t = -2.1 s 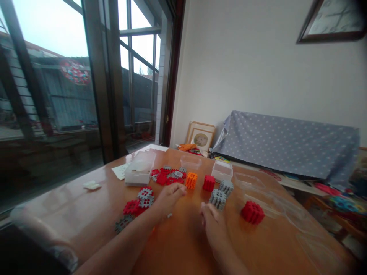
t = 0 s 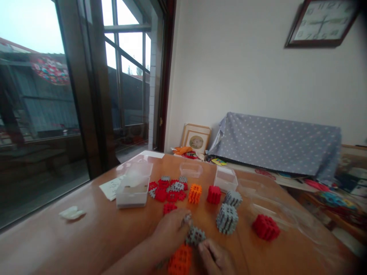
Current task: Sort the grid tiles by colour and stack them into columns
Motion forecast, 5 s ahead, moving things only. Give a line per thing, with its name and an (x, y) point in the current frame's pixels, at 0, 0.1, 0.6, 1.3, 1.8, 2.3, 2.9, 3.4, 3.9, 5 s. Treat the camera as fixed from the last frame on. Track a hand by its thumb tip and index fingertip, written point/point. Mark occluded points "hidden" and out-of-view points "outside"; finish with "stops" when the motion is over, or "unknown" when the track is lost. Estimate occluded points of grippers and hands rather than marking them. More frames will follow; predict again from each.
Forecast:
red grid tile: hidden hidden hidden (179, 212) (184, 218) (186, 223) stops
small grey grid tile: (187, 218) (194, 210) stops
grey grid tile: (196, 236) (196, 236) (193, 232) (188, 226) (193, 240) (196, 244) (198, 244) (198, 243) (198, 244) hidden
orange grid tile: (181, 260) (181, 260) (175, 264) (185, 256) (183, 264) outside stops
left hand: (189, 221)/(192, 215) (180, 210)/(184, 210) (170, 216)/(175, 210) (176, 219)/(175, 214) (181, 225)/(180, 218) unknown

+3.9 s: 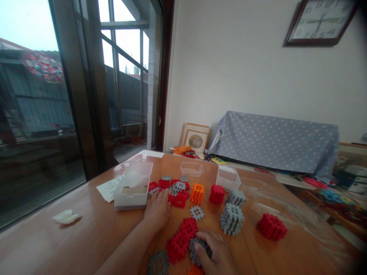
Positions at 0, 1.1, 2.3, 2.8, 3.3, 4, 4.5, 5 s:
small red grid tile: hidden (198, 224) (221, 185) (219, 185) stops
grey grid tile: (203, 247) hidden (215, 247) stops
left hand: (168, 203)/(169, 191) (193, 219)/(194, 210) (193, 206)/(191, 212) (190, 203)/(188, 210) (191, 203)/(188, 210) (187, 209)/(185, 213) (184, 224)/(185, 222) (188, 233)/(194, 217)
right hand: (198, 245)/(195, 238) (206, 238)/(206, 215) (224, 192)/(224, 184) (221, 192)/(221, 185) (224, 185)/(225, 177) (218, 229)/(214, 227) (218, 266)/(210, 233) (212, 262)/(203, 234)

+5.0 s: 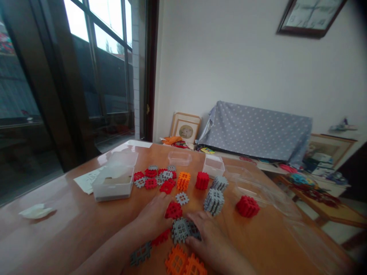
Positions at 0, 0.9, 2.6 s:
red grid tile: (174, 210) (172, 203) (201, 201)
grey grid tile: (193, 228) (185, 221) (185, 221)
left hand: (171, 219)/(178, 204) (174, 198)/(171, 195) (189, 221)/(192, 207)
right hand: (192, 241)/(185, 218) (192, 221)/(189, 209) (199, 211)/(202, 200)

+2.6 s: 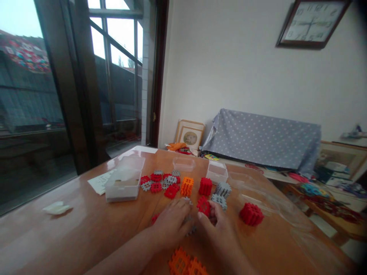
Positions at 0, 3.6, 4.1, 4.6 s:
red grid tile: (204, 205) hidden hidden (188, 222)
left hand: (192, 223)/(195, 210) (167, 195)/(167, 189) (167, 175)/(164, 173) (170, 184)/(166, 185)

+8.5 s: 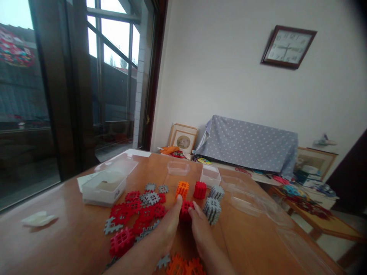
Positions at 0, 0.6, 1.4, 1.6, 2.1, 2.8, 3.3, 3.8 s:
red grid tile: hidden hidden hidden hidden (173, 217) (170, 218) (174, 214) (174, 199)
orange grid tile: (195, 268) (195, 268) (195, 268) (195, 268) (195, 268) (185, 267) (189, 256) (188, 256)
left hand: (182, 196)/(192, 199) (179, 194)/(189, 199) (183, 195)/(192, 198) (182, 195)/(192, 198) (164, 182)/(172, 187) (170, 217)/(168, 208) (171, 222)/(171, 209) (171, 194)/(167, 197)
right hand: (190, 208)/(191, 201) (195, 208)/(195, 202) (195, 208)/(196, 203) (195, 207)/(197, 202) (201, 215)/(196, 211) outside/(179, 254) (186, 273)/(183, 249) (178, 272)/(180, 241)

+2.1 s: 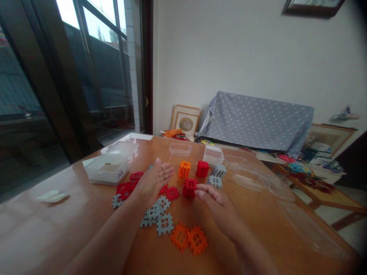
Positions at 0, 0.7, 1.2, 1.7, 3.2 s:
red grid tile: (173, 192) (170, 194) (173, 190) (171, 176) (189, 196)
orange grid tile: (197, 239) (185, 233) (189, 224) (188, 224) (197, 233)
left hand: (161, 161)/(171, 166) (171, 193)/(169, 185) (172, 197)/(172, 186) (170, 172)/(167, 175) (183, 181)/(183, 182)
right hand: (200, 191)/(195, 187) (183, 249)/(181, 222) (186, 237)/(183, 219) (179, 236)/(181, 212) (193, 207)/(194, 188)

